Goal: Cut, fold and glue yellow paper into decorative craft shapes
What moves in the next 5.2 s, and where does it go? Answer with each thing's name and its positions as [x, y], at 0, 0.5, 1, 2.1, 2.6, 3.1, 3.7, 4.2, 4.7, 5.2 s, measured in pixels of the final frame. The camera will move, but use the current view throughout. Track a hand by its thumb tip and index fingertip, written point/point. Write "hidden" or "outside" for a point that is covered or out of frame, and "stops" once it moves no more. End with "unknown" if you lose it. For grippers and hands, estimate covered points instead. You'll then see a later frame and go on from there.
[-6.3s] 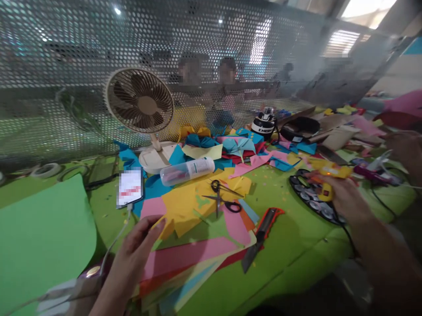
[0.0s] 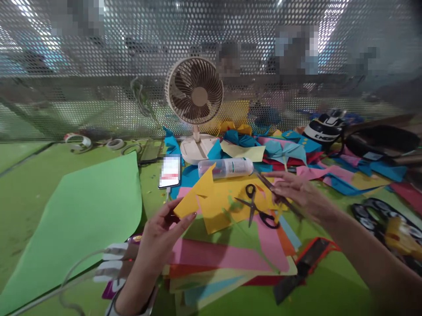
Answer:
long metal tweezers: [278, 194] [293, 188] [252, 185] [252, 181] stops
left hand: [192, 216]/[184, 200] [192, 216]/[185, 200] [194, 215]/[187, 201] [196, 219]/[190, 202] stops
right hand: [276, 186]/[265, 179] [286, 188]/[284, 187] [241, 188]/[240, 191] [239, 182]/[239, 182] [241, 182]/[239, 183] [241, 181]/[240, 184] [241, 181]/[240, 183] [240, 181]/[239, 181] [240, 181]/[239, 182] [243, 179]/[241, 181]

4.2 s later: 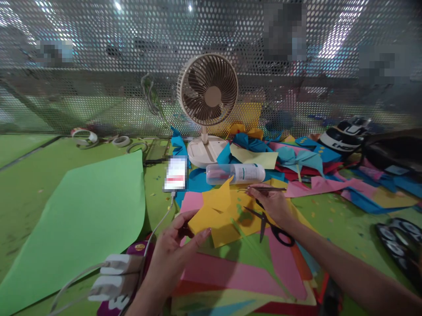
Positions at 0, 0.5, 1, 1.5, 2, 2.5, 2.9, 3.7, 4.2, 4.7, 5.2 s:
folded yellow paper piece: [210, 210] [211, 210] [211, 210] [211, 211] [216, 215] [218, 215] [219, 215] [220, 216] [220, 216] [212, 238] [222, 250]
long metal tweezers: [265, 189] [266, 189] [268, 188] [280, 192] [251, 227] [251, 231] [251, 231] [249, 231] [248, 230] [288, 205] [305, 230]
left hand: [207, 231]/[200, 212] [207, 231]/[200, 212] [207, 230]/[200, 212] [208, 229]/[202, 211] [214, 237]/[206, 215] [214, 238]/[207, 217] [216, 239]/[208, 218] [216, 242]/[210, 220] [217, 242]/[210, 220] [206, 232]/[214, 222] [214, 244]/[220, 224]
right hand: [252, 190]/[250, 189] [252, 189]/[250, 190] [255, 188]/[252, 189] [264, 191]/[262, 190] [234, 232]/[230, 227] [233, 235]/[228, 231] [230, 235]/[227, 233] [230, 237]/[226, 232] [231, 236]/[227, 231] [267, 201]/[266, 194] [279, 212]/[270, 197]

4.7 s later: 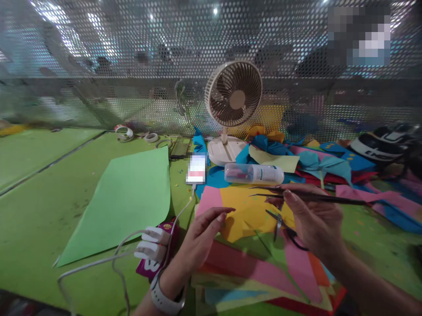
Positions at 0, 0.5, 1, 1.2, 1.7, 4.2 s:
folded yellow paper piece: [231, 223] [240, 234] [240, 231] [243, 230] [226, 191] [220, 203]
long metal tweezers: [307, 196] [321, 222] [305, 231] [302, 227] [307, 236] [266, 285]
yellow hot glue gun: hidden hidden outside outside outside [266, 254]
left hand: [226, 217]/[232, 211] [233, 228]/[239, 213] [210, 210]/[217, 206] [227, 220]/[235, 222] [209, 207]/[204, 201] [214, 214]/[215, 206]
right hand: [286, 196]/[285, 189] [297, 208]/[288, 194] [278, 222]/[273, 208] [276, 221]/[271, 207] [293, 250]/[274, 234] [256, 241]/[258, 214]

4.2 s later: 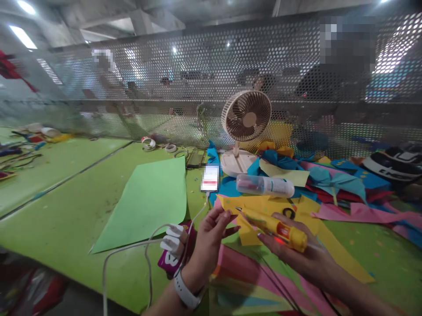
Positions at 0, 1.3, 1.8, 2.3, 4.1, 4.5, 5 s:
folded yellow paper piece: [236, 205] [237, 205] [237, 205] [237, 205] [240, 194] stops
long metal tweezers: [282, 288] [282, 288] [282, 288] [282, 288] [282, 288] [276, 278] [293, 268]
yellow hot glue gun: [277, 229] [272, 233] [272, 233] [272, 233] outside outside outside
left hand: [231, 213]/[231, 208] [237, 218]/[237, 209] [237, 218]/[236, 209] [237, 218]/[236, 208] [227, 207]/[222, 202] stops
right hand: [268, 242]/[270, 219] [265, 245]/[263, 223] [264, 245]/[264, 223] [264, 245]/[263, 222] outside [294, 313]/[297, 299] [311, 275]/[299, 266]

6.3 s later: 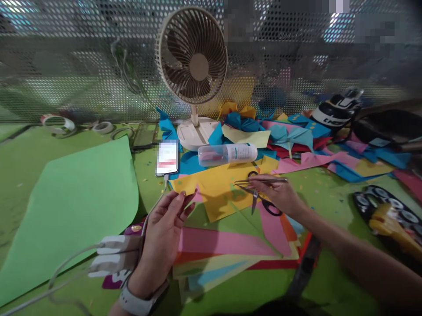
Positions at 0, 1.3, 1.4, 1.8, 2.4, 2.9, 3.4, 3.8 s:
long metal tweezers: [262, 181] [261, 180] [260, 180] [260, 182] [263, 173] [257, 169] stops
right hand: [254, 184]/[248, 181] [253, 181]/[248, 180] [253, 182]/[248, 180] [252, 184]/[247, 183] [256, 172]/[251, 171] [251, 169]/[248, 169] stops

